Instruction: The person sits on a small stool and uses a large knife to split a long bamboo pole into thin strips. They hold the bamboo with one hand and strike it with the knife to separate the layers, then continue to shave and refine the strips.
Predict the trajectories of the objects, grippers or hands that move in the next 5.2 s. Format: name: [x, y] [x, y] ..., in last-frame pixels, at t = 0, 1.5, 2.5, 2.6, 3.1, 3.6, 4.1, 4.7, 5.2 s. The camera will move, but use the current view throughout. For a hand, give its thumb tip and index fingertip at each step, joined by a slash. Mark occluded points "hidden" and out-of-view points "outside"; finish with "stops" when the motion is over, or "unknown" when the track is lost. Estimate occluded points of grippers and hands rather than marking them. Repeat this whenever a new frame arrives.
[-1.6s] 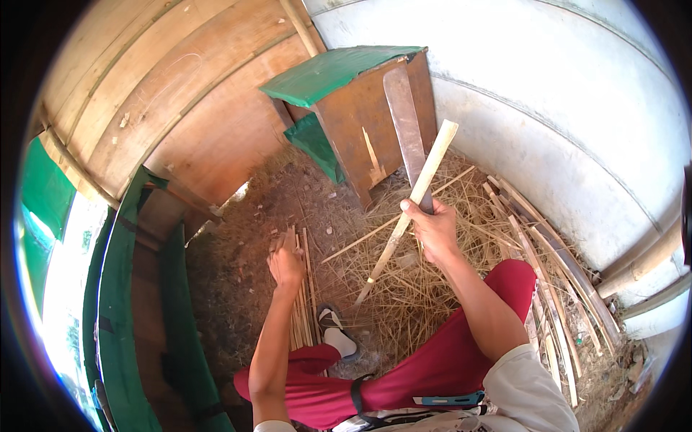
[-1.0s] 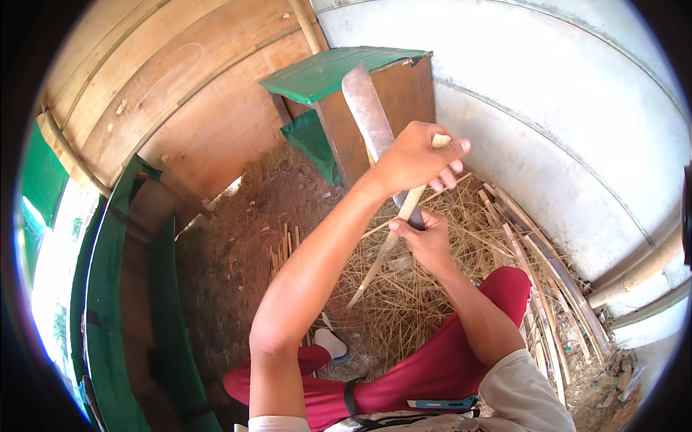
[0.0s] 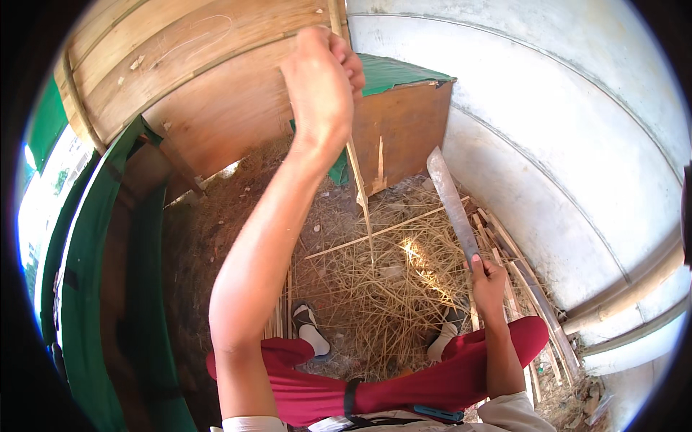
large steel knife: [458, 219] [402, 207] [407, 200] [407, 201] [401, 196] [400, 197] [394, 203] [421, 211] [442, 206]
long pale bamboo strip: [357, 178] [406, 197] [406, 193] [407, 195] [409, 189] [404, 192] [402, 191] [411, 177] [405, 188]
left hand: [323, 32]/[330, 63] [361, 70]/[370, 100] [363, 69]/[384, 97] [363, 71]/[383, 99] [363, 68]/[367, 101] [344, 76]/[367, 98] [341, 74]/[372, 105] [381, 46]/[400, 86] [411, 48]/[411, 82]
right hand: [475, 258]/[467, 267] [416, 254]/[418, 267] [419, 245]/[421, 261] [416, 247]/[418, 262] [411, 254]/[413, 269] [404, 257]/[404, 267] [407, 254]/[409, 266] [432, 259]/[420, 273] [451, 255]/[435, 267]

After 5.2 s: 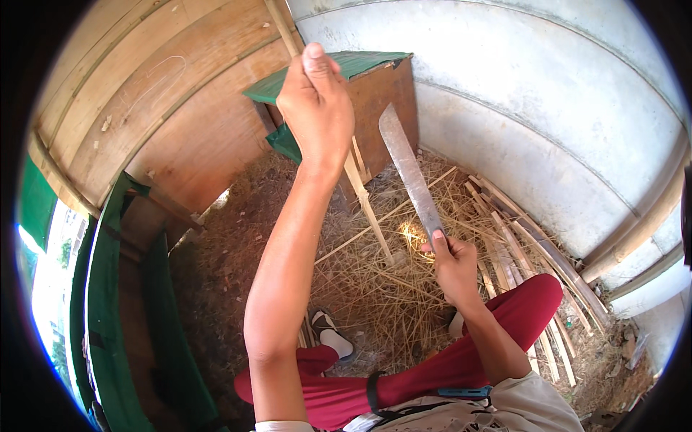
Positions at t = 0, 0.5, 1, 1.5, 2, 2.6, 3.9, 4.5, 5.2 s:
large steel knife: [416, 186] [376, 193] [389, 204] [388, 201] [385, 196] [380, 189] [379, 205] [370, 199] [363, 185]
long pale bamboo strip: [356, 181] [360, 184] [374, 196] [371, 197] [368, 202] [367, 198] [360, 202] [357, 191] [351, 174]
left hand: [318, 45]/[336, 76] [292, 61]/[318, 101] [318, 59]/[341, 93] [319, 63]/[334, 99] [318, 66]/[332, 100] [320, 64]/[335, 98] [298, 71]/[319, 99] [291, 76]/[316, 104] [341, 57]/[322, 88]
right hand: [436, 233]/[424, 248] [394, 223]/[398, 247] [401, 224]/[408, 248] [407, 225]/[413, 226] [401, 219]/[412, 217] [393, 202]/[407, 207] [398, 221]/[406, 226] [385, 227]/[394, 230] [390, 219]/[398, 222]

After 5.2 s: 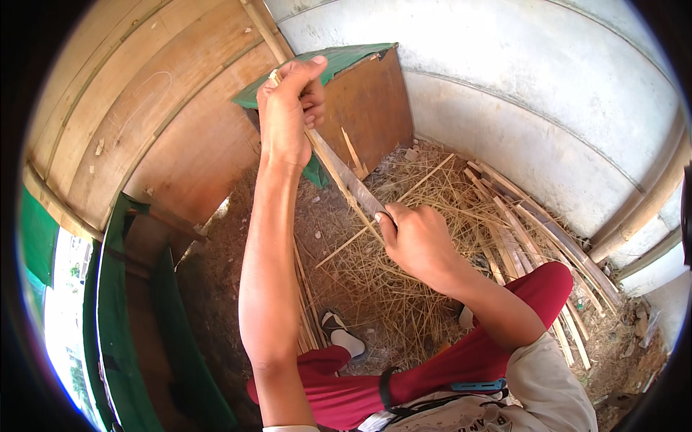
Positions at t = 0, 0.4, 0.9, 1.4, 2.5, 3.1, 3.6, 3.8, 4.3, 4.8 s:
large steel knife: [355, 186] [357, 172] [377, 216] [345, 179] [365, 192] [357, 192] [361, 193] [372, 200] [362, 198] [369, 197]
long pale bamboo strip: [337, 179] [341, 178] [343, 189] [330, 181] [351, 184] [346, 193] [346, 198] [354, 196] [346, 204] [355, 198]
left hand: [313, 58]/[297, 92] [290, 76]/[294, 97] [285, 82]/[289, 112] [279, 89]/[284, 118] [295, 81]/[297, 114] [289, 85]/[296, 102] [287, 89]/[298, 112] [301, 82]/[302, 115] [293, 88]/[308, 107] [301, 86]/[313, 106]
right hand: [386, 219]/[394, 221] [379, 208]/[389, 214] [393, 231]/[402, 237] [372, 214]/[382, 222] [379, 220]/[389, 226] [383, 229]/[394, 237] [384, 222]/[392, 220] [386, 228]/[393, 224] [382, 220]/[390, 220] [385, 228]/[393, 228]

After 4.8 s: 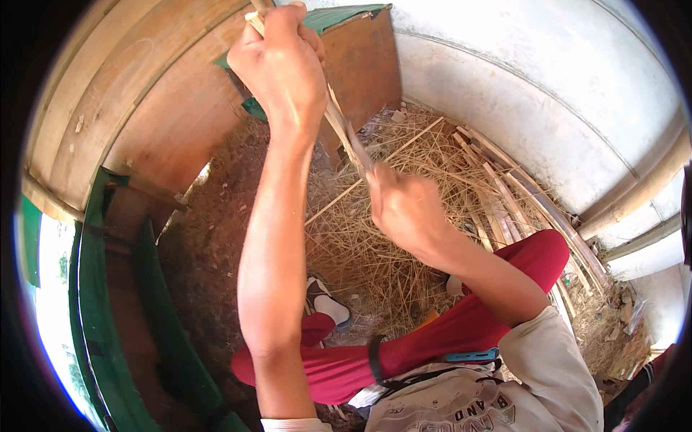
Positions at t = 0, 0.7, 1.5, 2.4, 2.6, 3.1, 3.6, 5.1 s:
large steel knife: [355, 144] [340, 123] [411, 220] [430, 237] [429, 237] [428, 236] [429, 236] [416, 158]
long pale bamboo strip: [341, 135] [327, 128] [299, 156] [294, 151] [293, 147] [243, 143] [253, 139] [358, 207]
left hand: [286, 12]/[298, 32] [279, 13]/[282, 40] [212, 49]/[208, 83] [184, 64]/[187, 86] [168, 53]/[171, 75] [72, 79]/[76, 101] [69, 104]/[83, 123] [151, 292]/[166, 292]
right hand: [371, 178]/[380, 178] [366, 169]/[377, 174] [413, 225]/[413, 231] [428, 245]/[426, 250] [428, 247]/[424, 252] [432, 233]/[426, 245] [427, 240]/[424, 248] [430, 193]/[407, 213]

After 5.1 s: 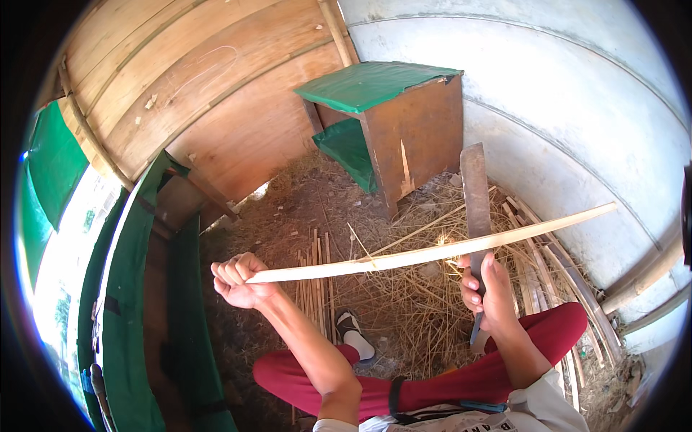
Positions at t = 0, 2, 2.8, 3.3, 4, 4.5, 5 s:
large steel knife: [478, 225] [458, 231] [431, 226] [430, 252] [437, 223] [489, 233] [478, 226]
long pale bamboo strip: [422, 256] [406, 208] [427, 211] [425, 216] [386, 212] [347, 237] [409, 234]
left hand: [213, 279]/[226, 284] [375, 129]/[375, 154] [406, 125]/[413, 151] [413, 131]/[416, 154] [330, 145]/[324, 171] [180, 275]/[193, 286] [259, 274]/[268, 287]
right hand: [484, 254]/[462, 268] [467, 265]/[473, 281] [432, 239]/[443, 246] [445, 270]/[451, 271] [452, 253]/[450, 264] [478, 243]/[476, 257] [478, 232]/[467, 251]

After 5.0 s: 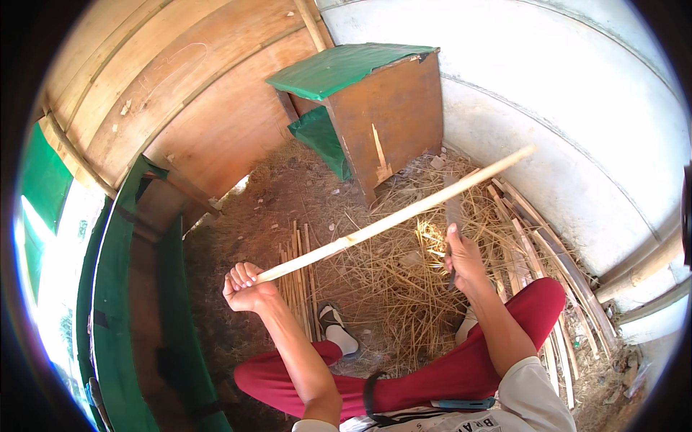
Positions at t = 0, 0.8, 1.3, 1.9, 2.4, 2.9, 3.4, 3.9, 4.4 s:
large steel knife: [454, 216] [483, 173] [482, 176] [473, 178] [408, 182] [459, 215] [462, 232] [468, 247] [431, 246]
long pale bamboo strip: [378, 227] [449, 231] [452, 229] [447, 233] [451, 217] [366, 175] [352, 170] [350, 178] [341, 188]
left hand: [225, 278]/[234, 291] [385, 255]/[377, 227] [359, 240]/[369, 247] [339, 240]/[333, 228] [488, 171]/[465, 141] [349, 89]/[357, 129] [350, 126]/[352, 152] [346, 141]/[353, 166] [338, 155]/[343, 177]
right hand: [454, 223]/[444, 243] [469, 200]/[463, 218] [466, 199]/[462, 216] [456, 203]/[455, 219] [415, 236]/[429, 241] [454, 225]/[450, 240] [467, 235]/[465, 254] [467, 235]/[461, 250] [438, 272]/[441, 280]

